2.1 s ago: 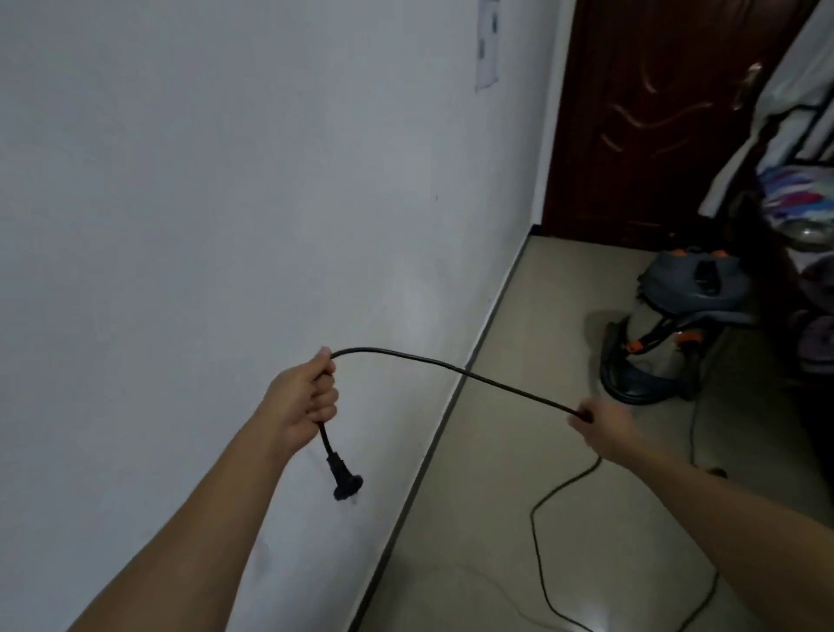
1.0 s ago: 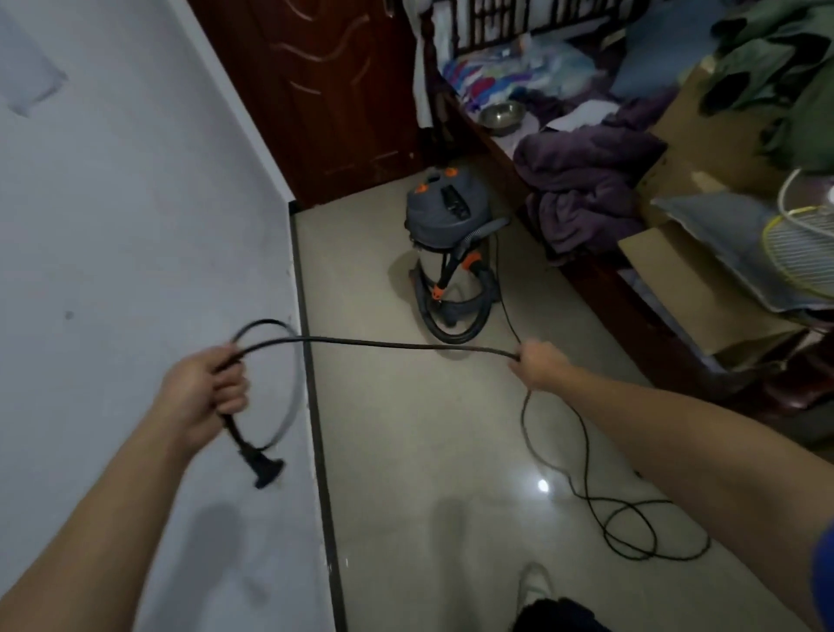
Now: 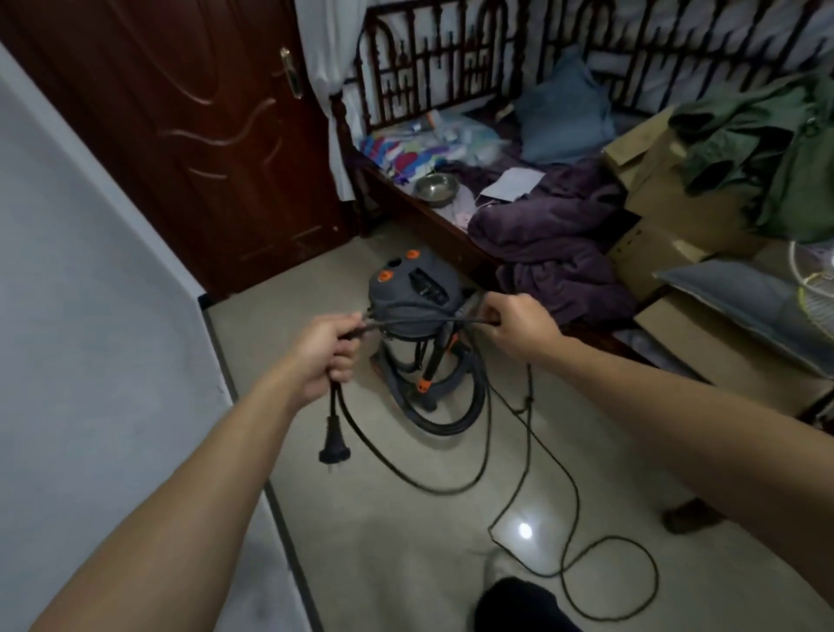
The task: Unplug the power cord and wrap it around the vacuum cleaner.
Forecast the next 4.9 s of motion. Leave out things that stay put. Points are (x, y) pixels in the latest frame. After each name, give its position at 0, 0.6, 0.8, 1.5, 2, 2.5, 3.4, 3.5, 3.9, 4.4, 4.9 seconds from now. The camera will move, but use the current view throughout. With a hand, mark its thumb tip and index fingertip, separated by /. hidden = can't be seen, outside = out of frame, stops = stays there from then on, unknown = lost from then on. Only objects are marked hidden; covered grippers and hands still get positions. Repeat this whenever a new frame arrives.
black power cord with plug: (410, 322) (293, 255) (308, 241) (264, 179) (313, 166) (308, 170) (334, 134) (328, 133) (333, 136) (342, 148) (343, 134)
left hand: (356, 319)/(361, 334) (285, 244)/(292, 251) (299, 233)/(304, 240) (246, 185)/(251, 195) (304, 162)/(309, 172) (294, 150)/(292, 157) (332, 139)/(329, 142) (335, 141)/(333, 143) (340, 139)/(332, 142) (341, 132)/(333, 132) (341, 139)/(341, 149)
right hand: (475, 324)/(483, 320) (387, 292)/(393, 294) (332, 228)/(334, 235) (356, 208)/(365, 218) (330, 160)/(336, 165) (443, 230)/(448, 245) (334, 146)/(335, 153) (317, 134)/(327, 149) (339, 139)/(334, 153) (359, 173)/(355, 179) (371, 192)/(362, 208)

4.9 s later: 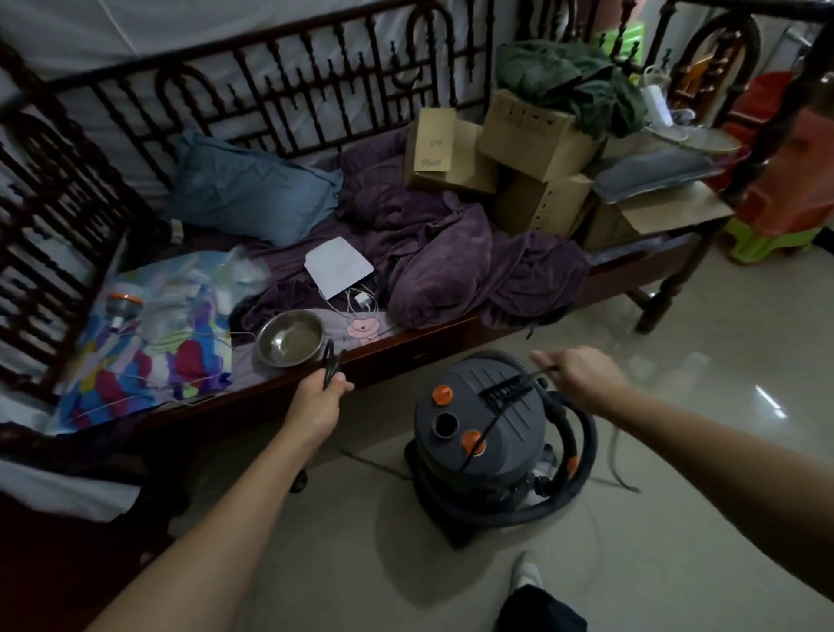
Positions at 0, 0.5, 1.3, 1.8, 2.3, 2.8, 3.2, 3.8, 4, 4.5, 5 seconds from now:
black power cord with plug: (332, 365) (420, 358) (339, 443) (387, 391) (390, 411) (463, 444) (480, 417) (478, 367) (486, 367) (488, 385) (514, 391)
left hand: (338, 374)/(353, 386) (408, 368)/(409, 384) (368, 367)/(371, 383) (354, 390)/(349, 402) (392, 421)/(397, 439) (473, 427)/(465, 451) (434, 440)/(429, 434) (430, 374)/(436, 367) (455, 369)/(454, 362) (459, 362)/(463, 362) (492, 369)/(500, 360)
right hand: (537, 354)/(556, 381) (475, 347)/(493, 352) (502, 443)/(504, 444) (610, 408)/(617, 418) (513, 424)/(530, 431) (494, 447)/(465, 399) (517, 436)/(533, 439) (513, 379)/(519, 380) (515, 381)/(525, 383) (500, 408)/(517, 418) (534, 416)/(532, 431)

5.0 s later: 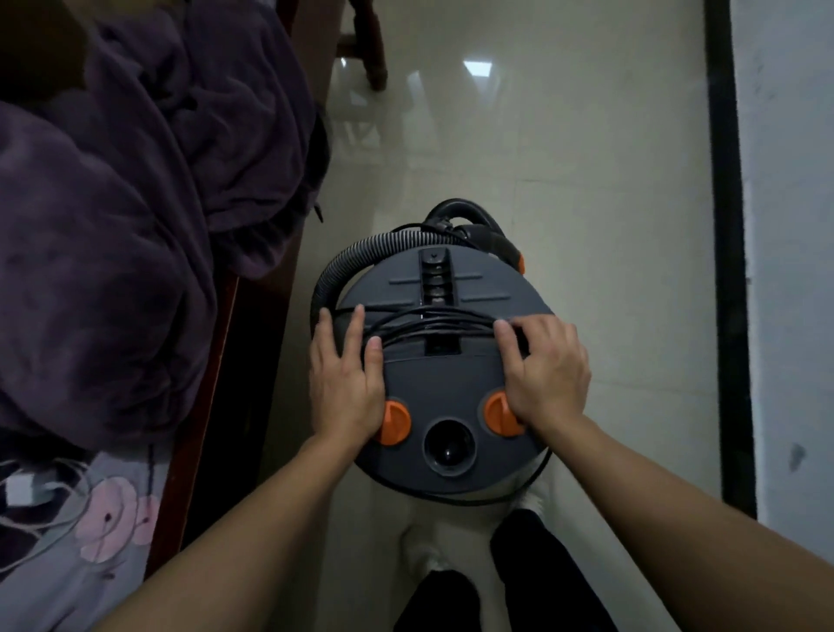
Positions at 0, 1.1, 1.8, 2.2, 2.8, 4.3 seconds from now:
black power cord with plug: (434, 322) outside outside outside outside outside
grey and orange vacuum cleaner: (443, 365) (477, 85) outside outside outside outside
left hand: (373, 336)/(358, 304) outside outside outside outside outside
right hand: (504, 322)/(508, 333) outside outside outside outside outside

